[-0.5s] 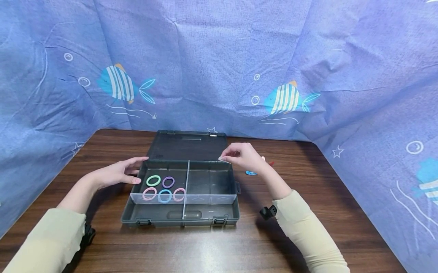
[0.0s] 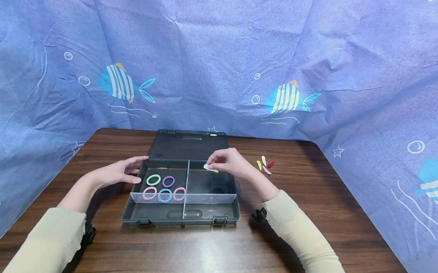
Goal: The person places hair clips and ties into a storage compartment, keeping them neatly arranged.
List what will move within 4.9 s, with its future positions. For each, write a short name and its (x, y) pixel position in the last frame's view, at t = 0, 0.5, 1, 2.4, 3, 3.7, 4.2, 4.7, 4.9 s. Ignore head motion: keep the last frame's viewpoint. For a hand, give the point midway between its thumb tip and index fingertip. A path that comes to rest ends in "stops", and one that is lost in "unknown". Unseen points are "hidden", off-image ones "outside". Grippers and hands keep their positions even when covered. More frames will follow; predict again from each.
white hair clip: (211, 168) (202, 180) (200, 191) stops
right hand: (208, 167) (199, 179) (197, 190) (203, 185) (220, 177) (247, 169) (253, 168) (252, 171) (251, 172)

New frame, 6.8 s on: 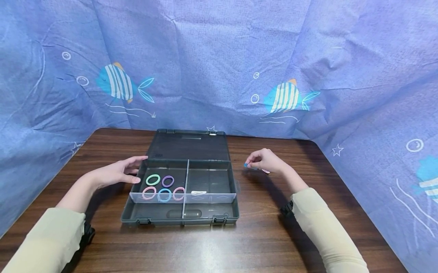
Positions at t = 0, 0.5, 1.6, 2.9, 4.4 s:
blue hair clip: (246, 165) (242, 161) (213, 164) (197, 185) (199, 186)
right hand: (247, 166) (242, 162) (213, 164) (195, 186) (211, 176)

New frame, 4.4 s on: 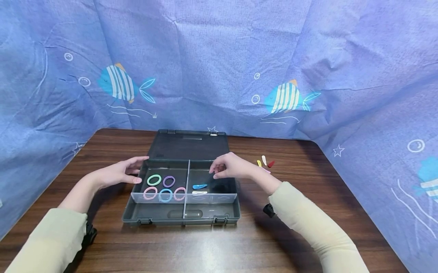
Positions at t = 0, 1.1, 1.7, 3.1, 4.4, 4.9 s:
yellow hair clip: (259, 163) (259, 163) (260, 165) (255, 163) (253, 160) (249, 155)
right hand: (212, 176) (256, 165) (261, 163) (258, 165) (254, 160) (251, 156)

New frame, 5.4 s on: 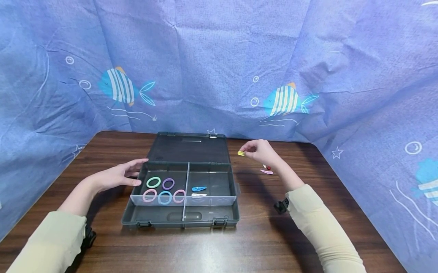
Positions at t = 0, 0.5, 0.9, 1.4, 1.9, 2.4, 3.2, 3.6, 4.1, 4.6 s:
yellow hair clip: (242, 153) (230, 152) (219, 154) (206, 162) (197, 175) (196, 182) stops
right hand: (243, 154) (231, 152) (219, 154) (206, 162) (197, 174) (196, 182) (196, 182) (198, 180) (205, 176) (216, 173)

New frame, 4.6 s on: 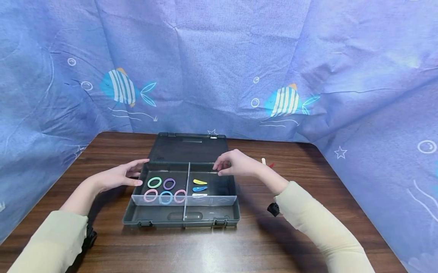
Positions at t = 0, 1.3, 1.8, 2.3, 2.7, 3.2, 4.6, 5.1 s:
pink hair clip: (267, 172) (267, 172) (267, 172) (265, 173) (264, 172) (264, 172) (257, 164) (248, 162)
right hand: (216, 173) (263, 168) (268, 169) (266, 173) (265, 174) (265, 175) (256, 165) (249, 162)

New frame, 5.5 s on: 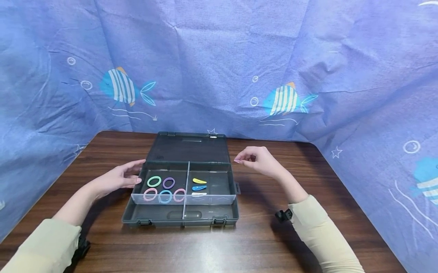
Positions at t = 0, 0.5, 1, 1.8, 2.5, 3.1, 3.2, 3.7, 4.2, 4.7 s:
pink hair clip: (238, 162) (225, 170) (217, 180) (215, 192) (216, 192) stops
right hand: (238, 162) (224, 170) (216, 181) (215, 193) (214, 194) (219, 186) (222, 183) (238, 171) (253, 162) (265, 160)

